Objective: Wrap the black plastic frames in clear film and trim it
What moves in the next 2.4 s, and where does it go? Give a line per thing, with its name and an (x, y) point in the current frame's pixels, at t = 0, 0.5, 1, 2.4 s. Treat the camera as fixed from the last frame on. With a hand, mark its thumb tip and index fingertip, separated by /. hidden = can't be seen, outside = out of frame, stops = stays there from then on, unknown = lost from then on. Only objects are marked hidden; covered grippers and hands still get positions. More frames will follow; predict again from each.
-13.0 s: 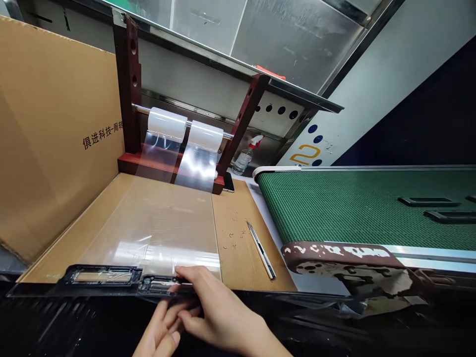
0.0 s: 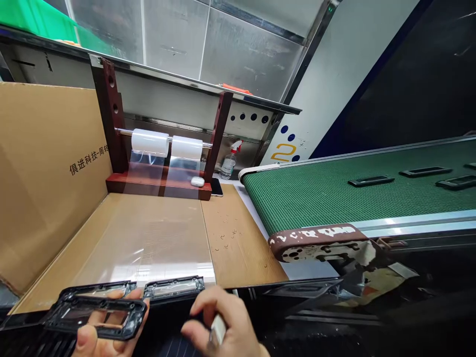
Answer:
black plastic frame: hidden hidden (178, 312) (177, 262)
utility knife: (217, 331) (237, 239) (242, 239) (242, 239)
right hand: (196, 302)/(200, 295) (231, 235)/(232, 237) (209, 300)/(204, 280) (220, 259)/(218, 254)

